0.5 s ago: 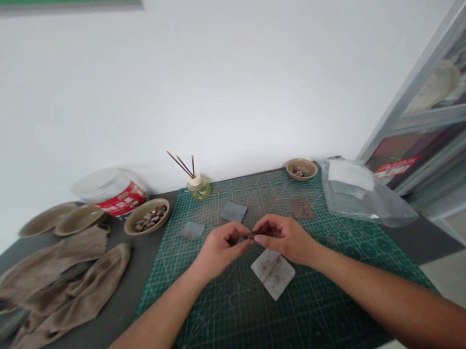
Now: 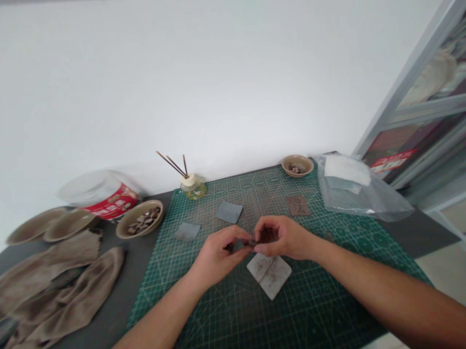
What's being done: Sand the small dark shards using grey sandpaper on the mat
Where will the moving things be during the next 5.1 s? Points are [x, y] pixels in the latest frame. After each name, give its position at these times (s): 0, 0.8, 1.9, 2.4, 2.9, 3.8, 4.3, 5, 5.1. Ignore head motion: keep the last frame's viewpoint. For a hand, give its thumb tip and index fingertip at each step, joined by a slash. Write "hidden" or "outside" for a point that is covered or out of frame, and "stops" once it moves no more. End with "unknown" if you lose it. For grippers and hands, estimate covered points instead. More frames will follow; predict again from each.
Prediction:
grey sandpaper with white backing: [269, 272] [269, 272] [262, 251] stops
small dark shard: [252, 243] [257, 236] [264, 255] [269, 253] [267, 258] [271, 252] [269, 253] [267, 239] [267, 240]
left hand: [250, 248]/[251, 244] [255, 250]/[254, 246] [255, 255]/[263, 239] [257, 257]/[264, 239] [255, 253]/[262, 238] stops
right hand: [257, 254]/[259, 242] [260, 240]/[256, 233] [271, 264]/[266, 261] [271, 266]/[272, 267] [270, 268]/[270, 269] [273, 262]/[273, 264] [274, 258]/[275, 260] [273, 249]/[276, 251] [271, 246]/[272, 249]

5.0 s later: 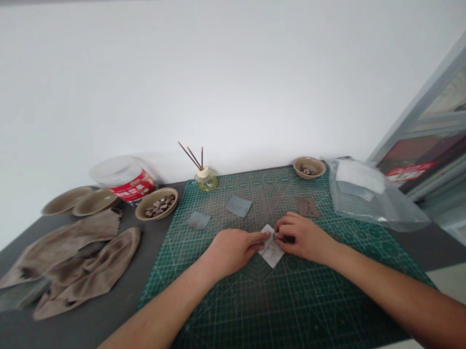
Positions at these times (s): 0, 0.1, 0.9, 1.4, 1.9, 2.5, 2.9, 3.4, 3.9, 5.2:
small dark shard: [275, 236] [275, 237] [281, 234] [279, 236] [277, 236] [277, 246] [279, 242] [275, 245] [275, 238] hidden
right hand: [280, 245]/[283, 248] [278, 243]/[280, 246] [280, 244]/[283, 245] [279, 247]/[283, 249] [279, 246]/[282, 248] [280, 252]/[281, 253] [280, 250]/[283, 251] [281, 251]/[284, 253] [281, 249]/[283, 251] [288, 230]/[284, 219]

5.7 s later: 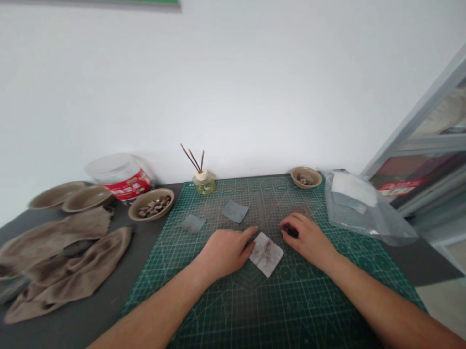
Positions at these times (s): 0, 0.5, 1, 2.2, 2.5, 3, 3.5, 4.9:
grey sandpaper with white backing: [266, 254] [266, 254] [266, 254] [264, 235] [278, 235] [258, 243] [259, 240] [269, 221]
small dark shard: hidden hidden hidden [235, 221] [236, 218] [242, 228] [244, 224] [239, 218]
left hand: [254, 244]/[258, 231] [254, 251]/[258, 235] [257, 246]/[258, 233] [237, 219]/[235, 216] [238, 220]/[236, 218] [244, 228]/[242, 226] [244, 229]/[243, 224] [241, 223]/[239, 220]
right hand: [285, 233]/[280, 227] [283, 233]/[280, 230] [280, 234]/[278, 226] [263, 235]/[265, 227] [274, 231]/[271, 227] [263, 227]/[263, 213] [259, 251]/[258, 220] [263, 220]/[263, 219]

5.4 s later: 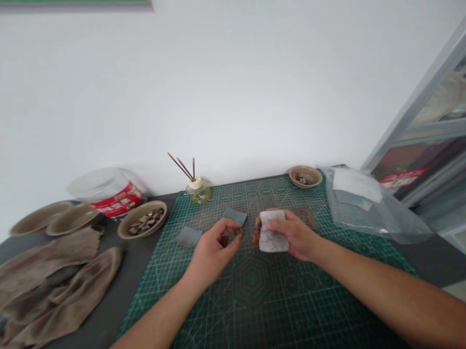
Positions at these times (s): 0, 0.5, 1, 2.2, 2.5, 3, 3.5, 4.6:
grey sandpaper with white backing: [274, 231] [265, 222] [261, 229] [256, 227] [258, 229] [258, 230] [258, 233] [263, 223]
small dark shard: [240, 231] [247, 234] [248, 238] [246, 234] [247, 235] stops
left hand: [242, 236]/[241, 233] [247, 242]/[245, 241] [251, 247]/[247, 242] [248, 243]/[245, 246] [247, 243]/[245, 246] [247, 244]/[244, 247] [249, 246]/[246, 249] [248, 244]/[244, 244]
right hand: [264, 227]/[259, 226] [257, 233]/[256, 230] [256, 241]/[252, 238] [255, 237]/[246, 232] [257, 238]/[248, 233] [257, 238]/[248, 233] [256, 243]/[246, 234] [262, 232]/[252, 227]

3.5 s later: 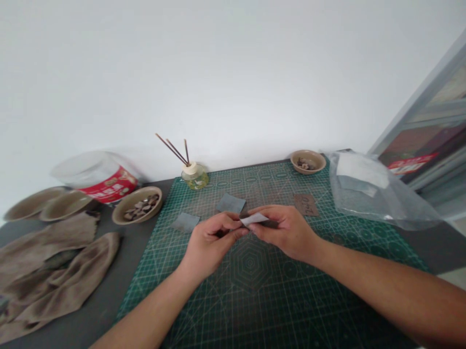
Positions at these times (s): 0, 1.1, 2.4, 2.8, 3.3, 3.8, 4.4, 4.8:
grey sandpaper with white backing: [255, 220] [261, 209] [256, 221] [260, 214] [255, 225] [248, 228] [251, 219] [258, 216]
small dark shard: [244, 226] [245, 223] [241, 224] [241, 229] [240, 224] [238, 222] [235, 220] [239, 220]
left hand: [246, 232]/[243, 236] [245, 230]/[241, 230] [241, 230]/[238, 234] [242, 234]/[240, 233] [243, 231]/[235, 235] [241, 231]/[233, 235] [239, 226]/[229, 223] [242, 228]/[238, 226]
right hand: [253, 230]/[243, 221] [260, 219]/[250, 213] [252, 233]/[242, 226] [255, 225]/[248, 217] [253, 231]/[242, 222] [257, 235]/[239, 221] [259, 223]/[245, 210] [259, 223]/[246, 210]

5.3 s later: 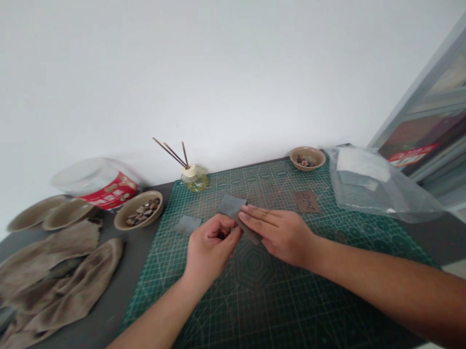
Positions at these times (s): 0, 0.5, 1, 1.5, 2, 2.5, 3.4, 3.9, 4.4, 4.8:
grey sandpaper with white backing: [249, 228] [252, 219] [249, 228] [254, 217] [249, 226] [256, 213] [250, 223] [260, 245] [260, 249] [260, 249]
small dark shard: [240, 221] [238, 221] [236, 224] [233, 217] [235, 219] [238, 217] [237, 221] [238, 219] [251, 229] [258, 234]
left hand: [239, 228]/[237, 234] [242, 228]/[237, 231] [242, 228]/[233, 234] [238, 223]/[229, 215] [242, 224]/[228, 227] [244, 227]/[236, 215] [240, 229]/[234, 228] [242, 226]/[237, 218] [251, 233]/[245, 232] [251, 249]/[257, 235]
right hand: [260, 234]/[239, 219] [261, 227]/[241, 213] [257, 236]/[238, 217] [263, 223]/[245, 208] [256, 232]/[239, 216] [263, 221]/[247, 204] [259, 232]/[242, 216] [259, 233]/[251, 209] [256, 240]/[251, 225] [265, 243]/[262, 241]

